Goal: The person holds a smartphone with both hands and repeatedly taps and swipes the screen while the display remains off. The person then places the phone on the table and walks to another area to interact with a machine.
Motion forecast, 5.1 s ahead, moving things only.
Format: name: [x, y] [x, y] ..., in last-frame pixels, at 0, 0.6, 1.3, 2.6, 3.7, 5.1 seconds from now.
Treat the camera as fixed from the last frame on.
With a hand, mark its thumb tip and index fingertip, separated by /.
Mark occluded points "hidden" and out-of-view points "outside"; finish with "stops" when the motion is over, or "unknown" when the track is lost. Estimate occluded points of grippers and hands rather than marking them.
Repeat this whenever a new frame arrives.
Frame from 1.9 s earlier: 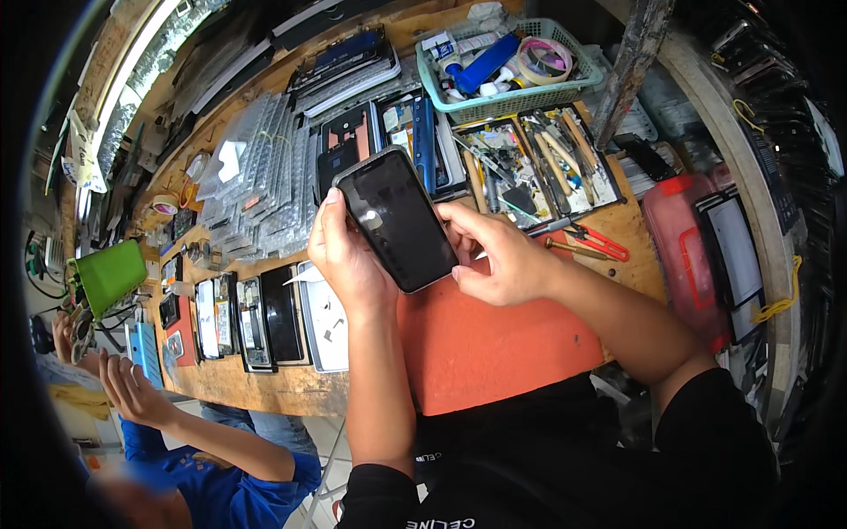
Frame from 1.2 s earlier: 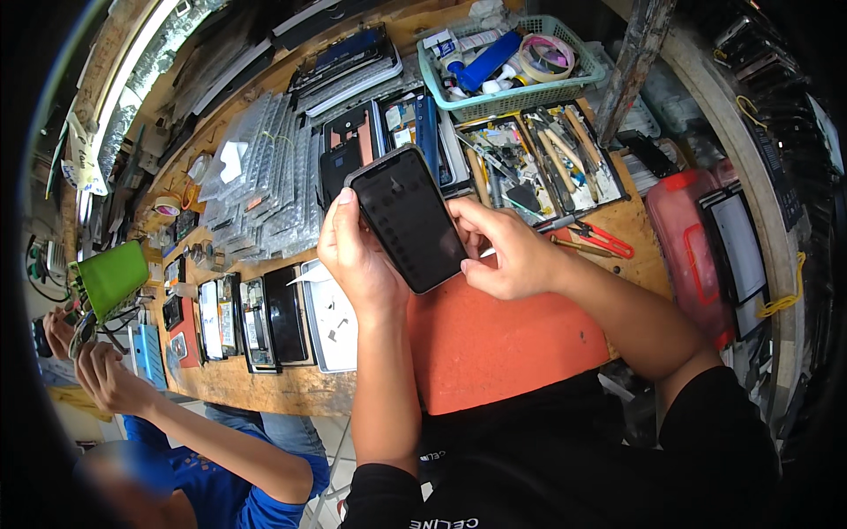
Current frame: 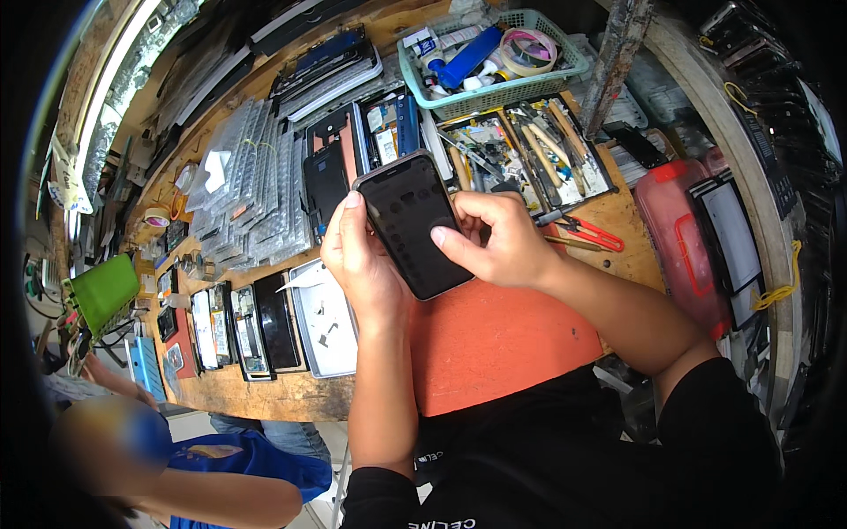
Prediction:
black smartphone in a pink-edged case: [414, 225] [395, 223] [420, 222] [417, 224] [411, 223] [406, 223]
left hand: [346, 199]/[376, 189] [329, 194]/[357, 193] [359, 197]/[384, 193] [355, 200]/[382, 192] [349, 200]/[375, 190] [341, 200]/[368, 194]
right hand: [439, 239]/[456, 238] [444, 251]/[441, 232] [450, 221]/[455, 208] [444, 250]/[438, 203] [442, 251]/[434, 198] [445, 271]/[428, 176]

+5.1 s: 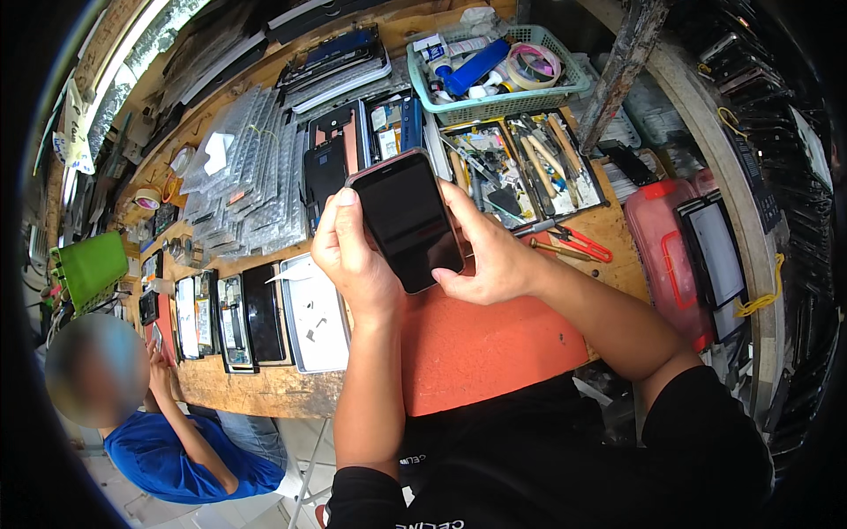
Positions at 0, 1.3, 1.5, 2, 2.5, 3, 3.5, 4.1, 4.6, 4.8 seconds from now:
left hand: [344, 193]/[371, 189] [354, 194]/[380, 201] [354, 193]/[378, 206] [355, 192]/[379, 206] [355, 193]/[379, 203] [345, 190]/[371, 205] stops
right hand: [439, 272]/[430, 178] [452, 247]/[442, 213] [451, 247]/[439, 211] [450, 249]/[439, 212] [454, 250]/[439, 213] [448, 261]/[427, 194] stops

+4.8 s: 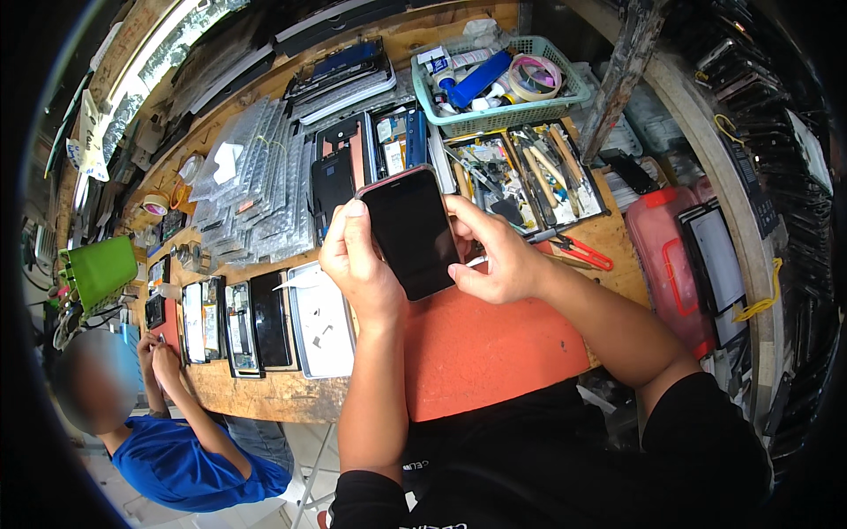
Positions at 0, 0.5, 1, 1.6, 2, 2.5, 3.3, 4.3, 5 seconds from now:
right hand: [455, 270]/[436, 204] [457, 268]/[432, 209] [451, 269]/[432, 205] [454, 259]/[448, 231] [453, 261]/[448, 232] [449, 256]/[446, 228] [448, 249]/[453, 228] [454, 257]/[449, 228] [449, 247]/[448, 226]

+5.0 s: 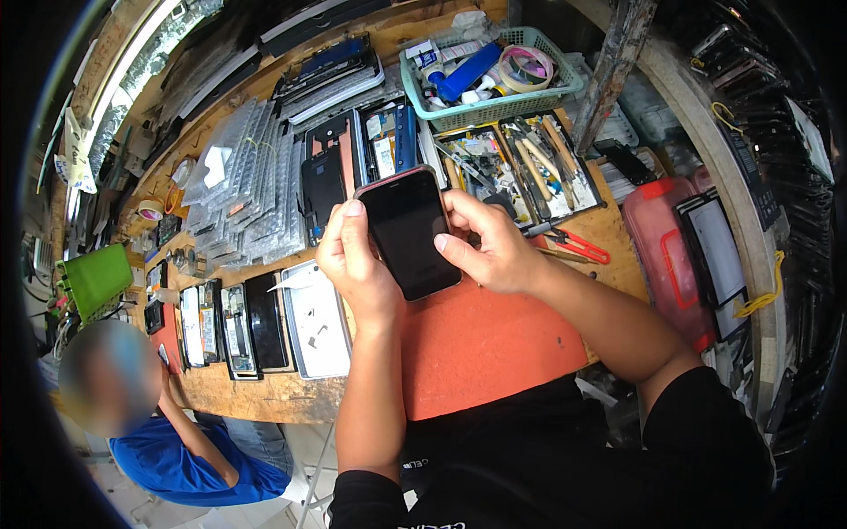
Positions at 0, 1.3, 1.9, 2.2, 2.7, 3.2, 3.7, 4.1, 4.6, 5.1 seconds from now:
right hand: [440, 244]/[438, 222] [447, 253]/[441, 232] [441, 239]/[443, 229] [439, 239]/[437, 228] [439, 240]/[442, 231] [447, 245]/[437, 226] [443, 234]/[444, 233] [457, 222]/[428, 219] stops

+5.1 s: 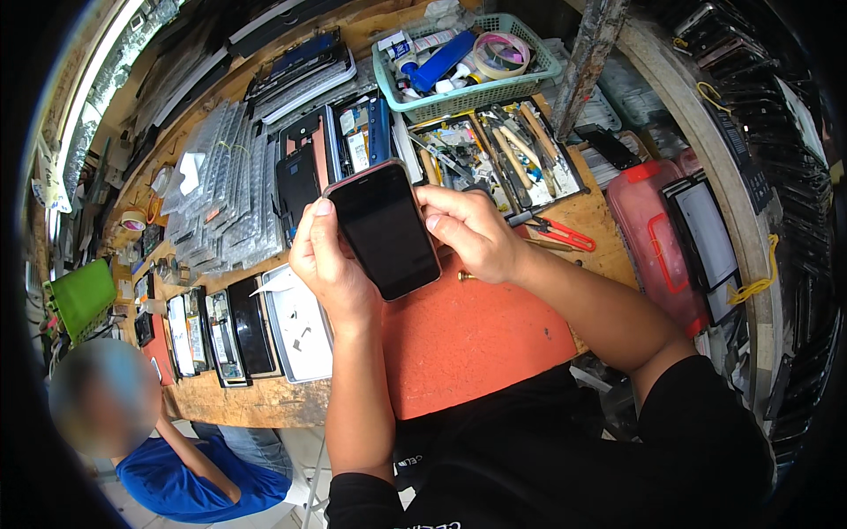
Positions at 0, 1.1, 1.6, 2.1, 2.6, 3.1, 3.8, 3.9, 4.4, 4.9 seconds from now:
right hand: [432, 219]/[402, 213] [421, 232]/[413, 221] [427, 246]/[410, 216] [409, 264]/[400, 185] [422, 216]/[406, 193] stops

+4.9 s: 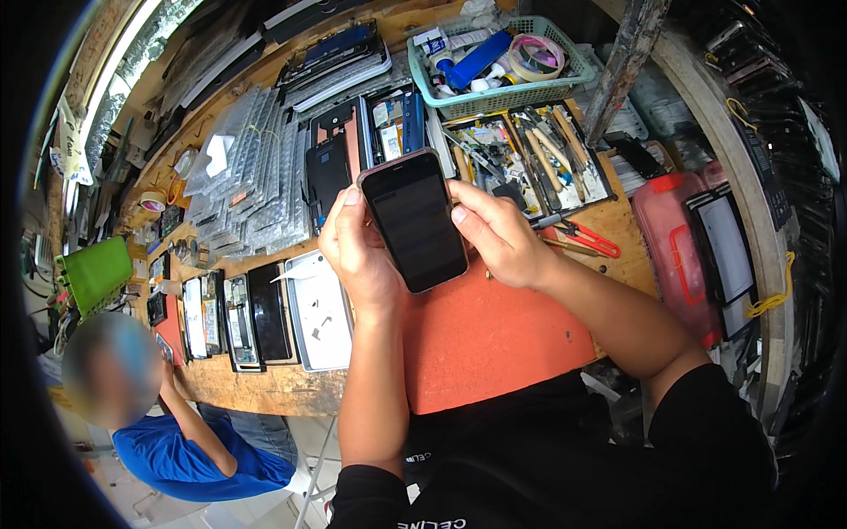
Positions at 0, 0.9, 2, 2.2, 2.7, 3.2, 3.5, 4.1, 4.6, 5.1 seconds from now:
right hand: [456, 211]/[440, 191] [457, 213]/[442, 191] [446, 228]/[434, 196] [447, 231]/[433, 199] [455, 238]/[433, 197] [455, 235]/[434, 195] [460, 243]/[433, 196] [447, 225]/[435, 202] [446, 234]/[433, 204] [452, 242]/[431, 196]

